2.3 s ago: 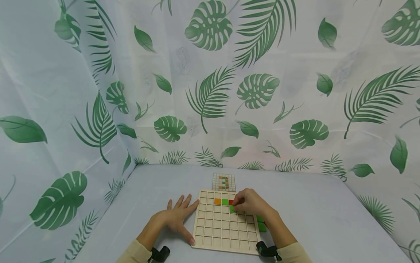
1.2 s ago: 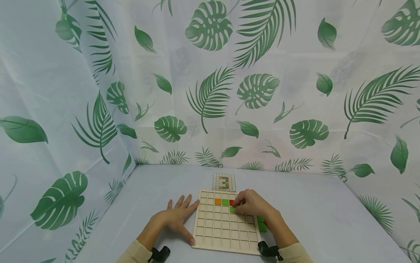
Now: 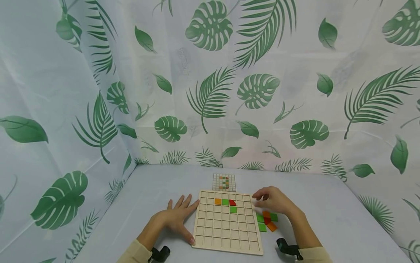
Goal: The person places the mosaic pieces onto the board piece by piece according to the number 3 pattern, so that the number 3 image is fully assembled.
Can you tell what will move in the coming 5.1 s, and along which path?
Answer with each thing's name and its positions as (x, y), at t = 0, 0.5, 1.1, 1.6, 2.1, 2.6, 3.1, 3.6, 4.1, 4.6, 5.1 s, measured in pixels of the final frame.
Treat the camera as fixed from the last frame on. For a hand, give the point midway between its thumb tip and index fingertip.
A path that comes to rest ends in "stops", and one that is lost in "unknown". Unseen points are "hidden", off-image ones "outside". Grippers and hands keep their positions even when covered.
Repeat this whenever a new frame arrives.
orange square tile: (266, 214) (266, 214) (266, 214) (266, 214) (265, 213) (264, 200) (255, 196) (250, 199) (244, 201) (239, 204) (235, 210)
right hand: (260, 201) (264, 206) (269, 211) (272, 213) (271, 213) (268, 201) (259, 197) (254, 199) (248, 201) (245, 202) (241, 207)

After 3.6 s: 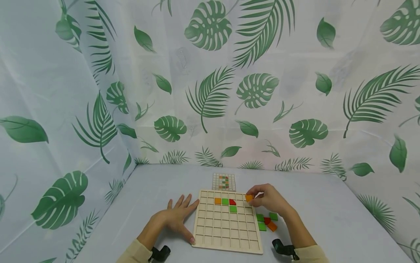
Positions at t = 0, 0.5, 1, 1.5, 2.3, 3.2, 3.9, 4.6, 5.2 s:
orange square tile: (249, 198) (244, 201) (239, 203) (235, 209) (234, 213) stops
right hand: (254, 198) (248, 201) (245, 201) (240, 206) (239, 211) (240, 215) (240, 217) (252, 202) (262, 203)

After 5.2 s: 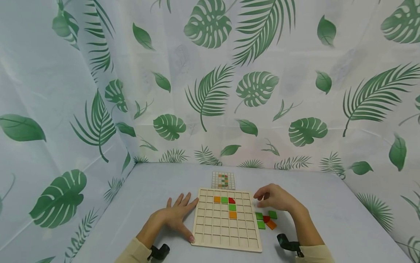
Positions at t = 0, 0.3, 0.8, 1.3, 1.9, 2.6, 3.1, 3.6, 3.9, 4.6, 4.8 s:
green square tile: (273, 215) (273, 215) (273, 215) (273, 215) (271, 214) (271, 212) (266, 200) (257, 195) (251, 191) (238, 195) (235, 196)
right hand: (262, 202) (264, 204) (271, 207) (275, 210) (277, 213) (277, 212) (270, 201) (261, 194) (255, 190) (244, 193) (241, 194)

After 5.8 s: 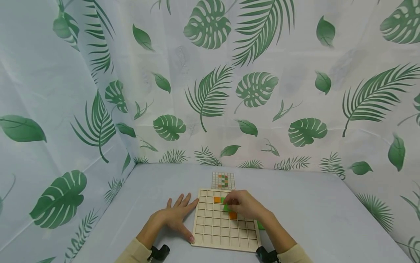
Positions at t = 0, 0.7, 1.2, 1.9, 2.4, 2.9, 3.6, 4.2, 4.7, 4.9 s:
right hand: (232, 205) (229, 209) (229, 210) (229, 213) (230, 214) (231, 208) (247, 197) (254, 201) (257, 205) (257, 206)

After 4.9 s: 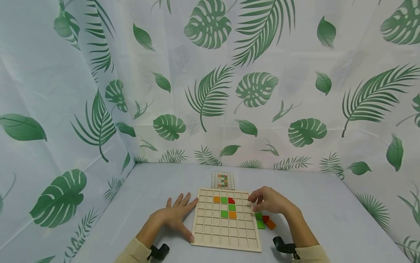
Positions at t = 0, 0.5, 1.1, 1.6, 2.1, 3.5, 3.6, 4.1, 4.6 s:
green square tile: (259, 216) (259, 216) (258, 215) (257, 214) (251, 207) (235, 212) (235, 212) (233, 216) (233, 218)
right hand: (257, 206) (262, 212) (264, 214) (263, 212) (255, 204) (240, 208) (240, 209) (238, 213) (237, 214)

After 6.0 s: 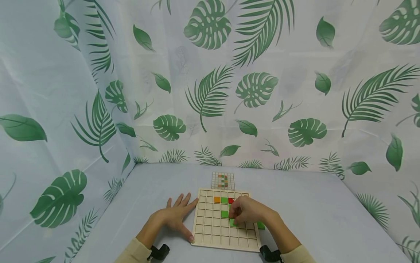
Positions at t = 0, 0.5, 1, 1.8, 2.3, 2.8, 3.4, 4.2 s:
right hand: (238, 221) (239, 222) (238, 223) (240, 206) (249, 201) (254, 203) (263, 208) (271, 216)

